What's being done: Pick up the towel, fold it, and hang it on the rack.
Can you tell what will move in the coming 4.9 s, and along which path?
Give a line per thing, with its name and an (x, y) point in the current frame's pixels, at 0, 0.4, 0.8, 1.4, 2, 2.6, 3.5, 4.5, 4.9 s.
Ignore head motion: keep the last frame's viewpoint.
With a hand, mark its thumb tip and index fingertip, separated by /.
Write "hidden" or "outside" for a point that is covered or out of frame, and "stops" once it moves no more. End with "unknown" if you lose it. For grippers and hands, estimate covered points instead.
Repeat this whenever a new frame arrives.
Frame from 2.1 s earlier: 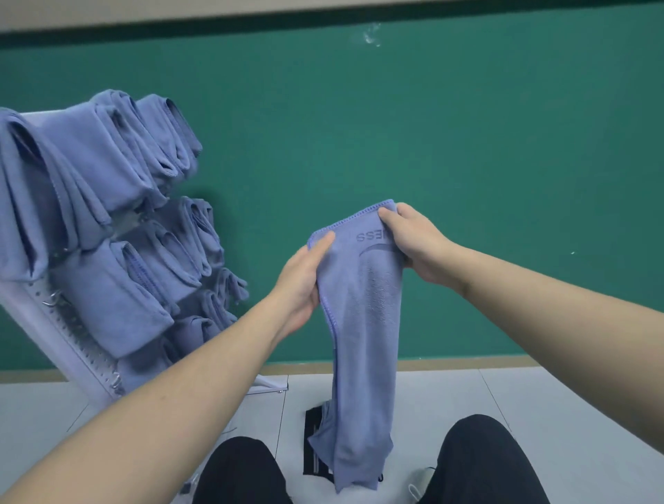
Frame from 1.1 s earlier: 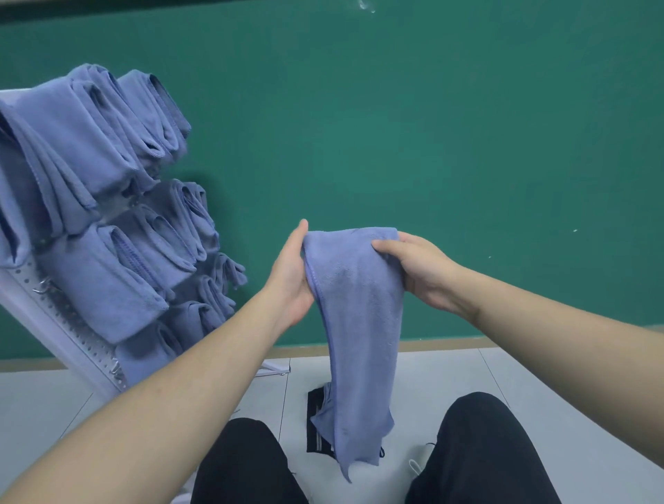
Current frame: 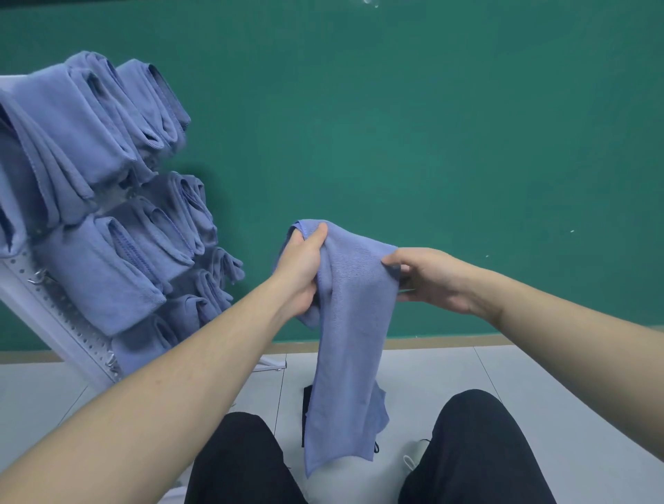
blue towel: (348, 327) (375, 314) (377, 322) (356, 330) (366, 347) (374, 343) (361, 353) (366, 320) (369, 347)
left hand: (325, 223)/(329, 227) (330, 243)/(348, 251) (366, 276)/(350, 253) (333, 268)/(332, 263) (345, 280)/(342, 265) (336, 291)/(342, 289) (342, 315)/(343, 292) (342, 274)/(336, 273) (336, 271)/(339, 272)
right hand: (380, 263)/(380, 267) (378, 235)/(376, 244) (382, 237)/(375, 248) (378, 261)/(378, 270) (388, 275)/(391, 270) (393, 275)/(386, 275) (377, 301)/(382, 287) (393, 254)/(392, 271) (357, 279)/(360, 268)

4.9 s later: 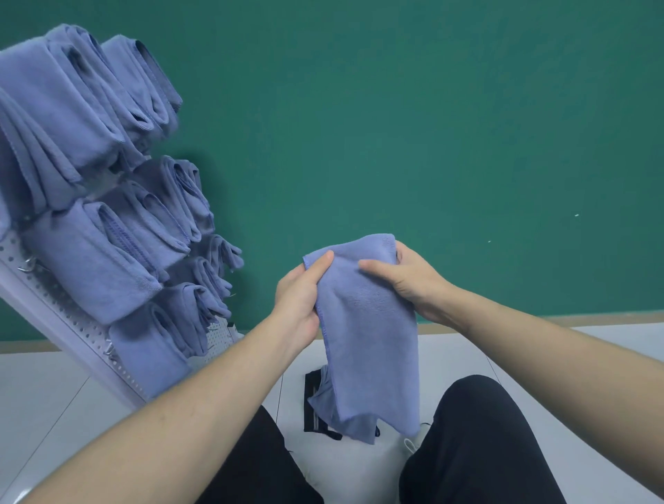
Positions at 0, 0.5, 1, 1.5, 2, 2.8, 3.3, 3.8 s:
blue towel: (369, 333) (361, 319) (365, 347) (342, 321) (346, 315) (349, 324) (357, 318) (314, 316)
left hand: (335, 256)/(338, 257) (338, 267)/(341, 276) (350, 268)/(353, 273) (332, 257)/(344, 261) (318, 258)/(331, 257) (283, 300)/(298, 295) (341, 285)/(343, 279) (312, 298)/(305, 304)
right hand: (357, 264)/(360, 253) (366, 265)/(378, 267) (356, 269)/(368, 273) (366, 273)/(339, 264) (353, 276)/(361, 257) (338, 313)/(358, 291) (338, 312)/(354, 283) (312, 311)/(325, 310)

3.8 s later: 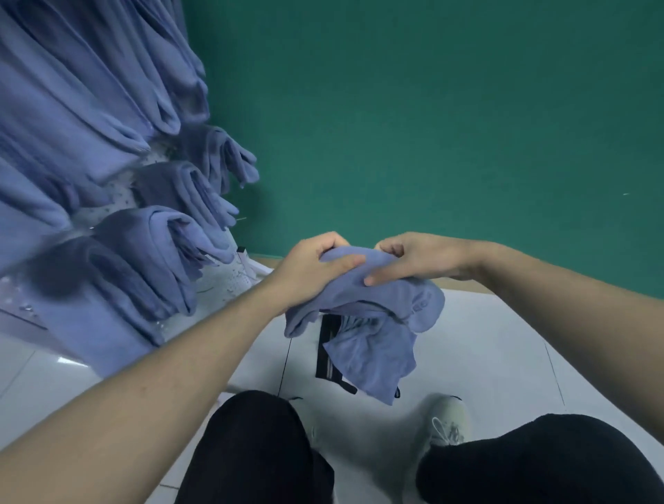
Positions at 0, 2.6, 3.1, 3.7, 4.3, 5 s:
blue towel: (363, 291) (247, 248) stops
blue towel: (373, 353) (373, 353) (373, 353) (374, 358) (376, 344) (409, 308)
left hand: (360, 256)/(349, 264) (271, 264)/(259, 257) (349, 298)/(352, 298) (360, 330)/(358, 334) (370, 307)/(366, 310) (360, 252)/(360, 254)
right hand: (361, 283)/(377, 277) (295, 253)/(301, 260) (383, 291)/(381, 289) (379, 325)/(371, 319) (392, 305)/(393, 305) (419, 274)/(441, 281)

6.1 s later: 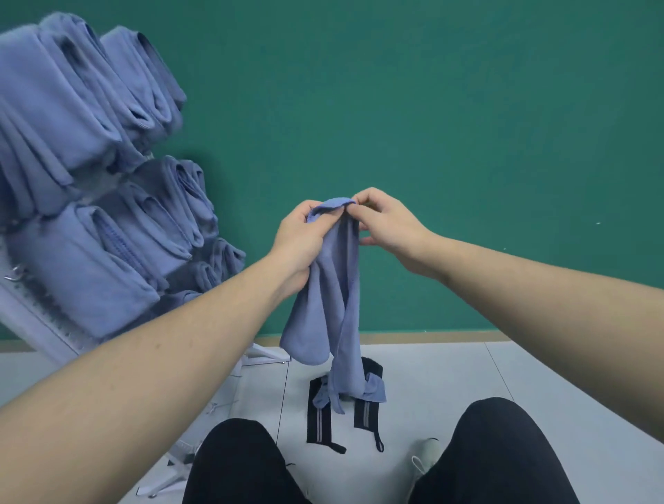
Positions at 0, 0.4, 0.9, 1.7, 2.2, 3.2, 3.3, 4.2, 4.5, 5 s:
blue towel: (328, 301) (353, 289) (376, 288) (405, 298) (376, 326) (373, 343) (375, 343) (349, 328) (371, 324) (358, 295)
left hand: (340, 208)/(336, 212) (331, 243)/(328, 248) (357, 271)/(341, 267) (319, 260)/(317, 263) (340, 256)/(345, 249) (362, 262)/(376, 260) (358, 258)/(374, 257) (334, 241)/(345, 244) (327, 242)/(340, 246) (314, 214)/(323, 215)
right hand: (349, 206)/(349, 211) (369, 185)/(364, 187) (392, 183)/(395, 190) (455, 203)/(450, 200) (393, 241)/(405, 238) (377, 261)/(354, 258) (384, 256)/(367, 250) (387, 287)/(414, 292) (396, 251)/(419, 246) (391, 209)/(381, 213)

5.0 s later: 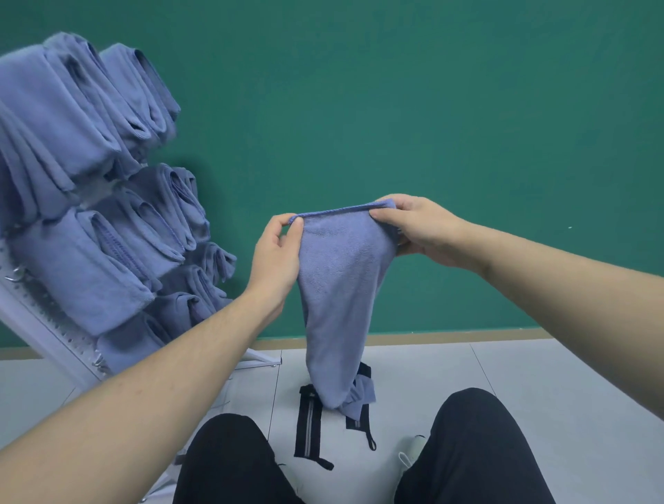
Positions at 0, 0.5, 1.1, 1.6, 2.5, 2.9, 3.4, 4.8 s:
blue towel: (340, 291) (350, 306) (337, 325) (340, 313) (343, 329) (334, 347) (336, 340) (364, 347)
black wrist strap with grey stripe: (308, 424) (308, 431) (306, 433) (308, 431) (310, 431) (309, 444) (311, 435) (335, 439)
left hand: (301, 218)/(309, 219) (334, 261)/(347, 266) (309, 251)/(327, 261) (307, 246)/(312, 248) (321, 289)/(330, 288) (317, 278)/(330, 283) (321, 278)/(334, 283) (338, 316)/(344, 318)
right hand: (371, 214)/(361, 217) (366, 231)/(351, 233) (354, 287)/(344, 285) (371, 252)/(354, 267) (368, 265)/(370, 285) (357, 288)/(362, 302) (358, 292)/(368, 297) (380, 292)/(372, 289)

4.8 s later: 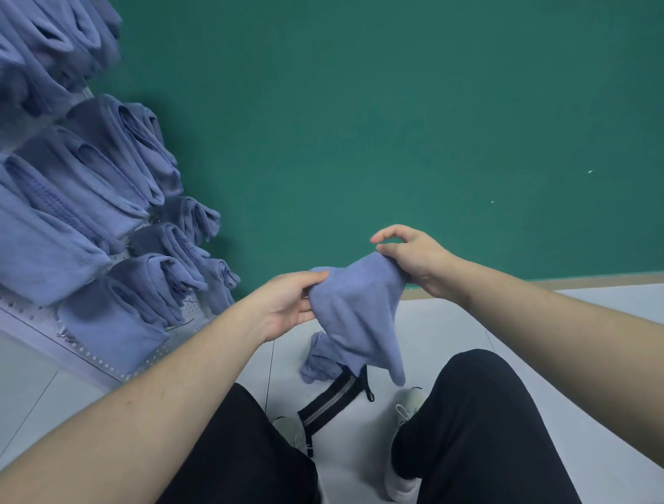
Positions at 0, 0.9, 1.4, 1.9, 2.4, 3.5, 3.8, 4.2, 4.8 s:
blue towel: (361, 310) (346, 304) (358, 299) (367, 305) (357, 319) (356, 287) (354, 287) (318, 257) (290, 247)
black wrist strap with grey stripe: (330, 403) (335, 416) (339, 407) (351, 413) (349, 422) (354, 411) (356, 410) (341, 384) (328, 354)
left hand: (330, 276)/(338, 278) (312, 263)/(322, 254) (310, 227)/(309, 217) (342, 279)/(347, 257) (325, 272)/(340, 282) (322, 243)/(317, 263) (344, 258)/(334, 244) (300, 221)/(297, 217) (269, 198)/(267, 204)
right hand: (379, 248)/(370, 245) (397, 245)/(374, 211) (401, 228)/(380, 186) (372, 214)/(373, 246) (371, 289)/(380, 276) (373, 227)/(370, 238) (354, 222)/(354, 236) (371, 317)/(349, 304) (328, 314)/(335, 324)

